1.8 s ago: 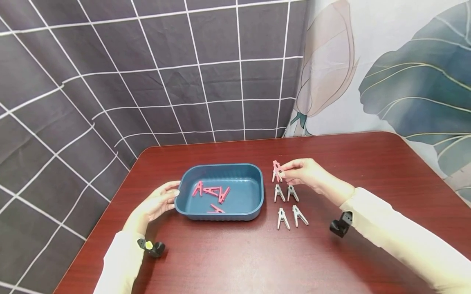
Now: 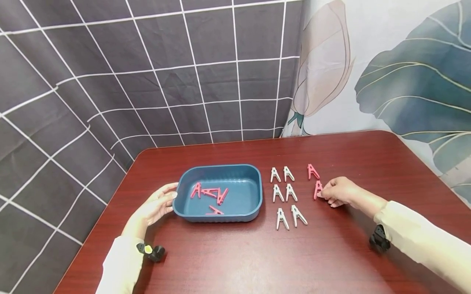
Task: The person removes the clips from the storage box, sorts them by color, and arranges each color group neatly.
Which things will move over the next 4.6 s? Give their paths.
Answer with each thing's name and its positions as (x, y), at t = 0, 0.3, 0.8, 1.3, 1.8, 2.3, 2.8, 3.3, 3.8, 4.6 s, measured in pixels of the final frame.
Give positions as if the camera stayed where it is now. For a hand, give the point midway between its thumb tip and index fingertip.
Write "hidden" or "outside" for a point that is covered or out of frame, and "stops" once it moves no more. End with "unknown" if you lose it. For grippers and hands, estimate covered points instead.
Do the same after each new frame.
right hand: (325, 198) (324, 198) (323, 185) (295, 170) (256, 173) (228, 185) (220, 204) (219, 212) (217, 214) (218, 216)

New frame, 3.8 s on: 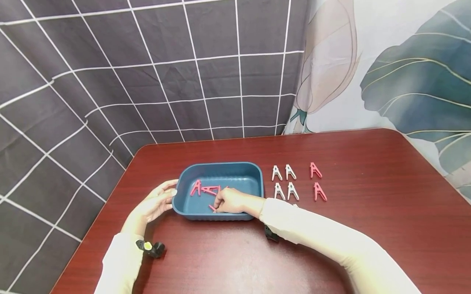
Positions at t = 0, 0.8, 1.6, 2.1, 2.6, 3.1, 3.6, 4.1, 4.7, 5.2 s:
pink clothespin: (213, 208) (210, 211) (209, 209) (217, 203) (223, 193) (233, 189) (247, 190) (274, 196) (306, 203) (324, 212)
right hand: (218, 213) (219, 215) (218, 214) (221, 203) (229, 194) (240, 189) (255, 191) (282, 195) (308, 199) (324, 204)

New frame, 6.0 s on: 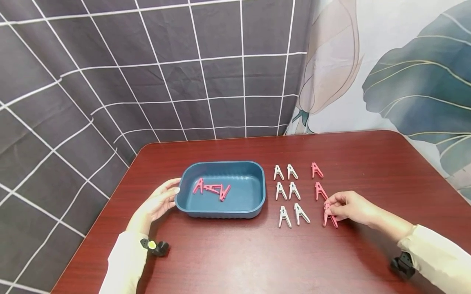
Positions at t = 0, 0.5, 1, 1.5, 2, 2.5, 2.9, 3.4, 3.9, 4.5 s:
pink clothespin: (224, 193) (224, 193) (224, 193) (224, 193) (224, 193) (224, 193) (224, 193) (222, 195) (224, 197) (225, 182)
right hand: (329, 212) (331, 211) (322, 194) (291, 184) (258, 182) (233, 189) (224, 193) (225, 197) (227, 198) (226, 184)

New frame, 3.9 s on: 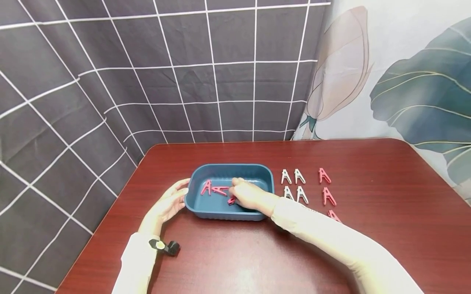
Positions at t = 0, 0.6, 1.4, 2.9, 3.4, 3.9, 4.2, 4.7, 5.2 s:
pink clothespin: (233, 198) (234, 183) (276, 169) (340, 171) (338, 173) stops
right hand: (235, 199) (236, 185) (280, 171) (344, 170) (343, 173) (343, 170) (329, 160) (280, 156) (238, 172)

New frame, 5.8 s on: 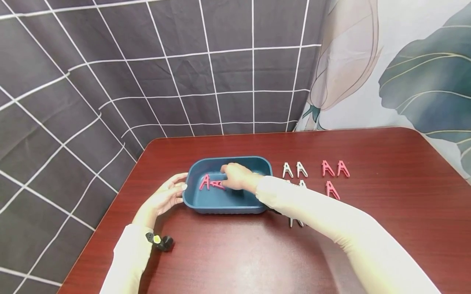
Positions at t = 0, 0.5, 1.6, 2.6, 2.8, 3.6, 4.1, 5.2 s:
pink clothespin: (217, 184) (215, 184) (218, 175) (233, 182) (243, 185) (287, 208) (324, 211) (350, 193)
right hand: (224, 179) (220, 188) (217, 179) (236, 183) (245, 186) (290, 208) (328, 210) (353, 193)

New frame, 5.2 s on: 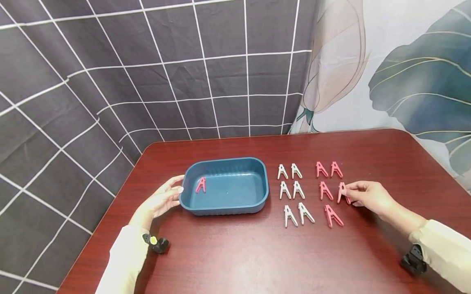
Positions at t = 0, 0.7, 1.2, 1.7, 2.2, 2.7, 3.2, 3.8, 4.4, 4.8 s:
right hand: (346, 193) (347, 189) (336, 174) (303, 163) (266, 163) (236, 162) (216, 164) (206, 171) (204, 180) (204, 184)

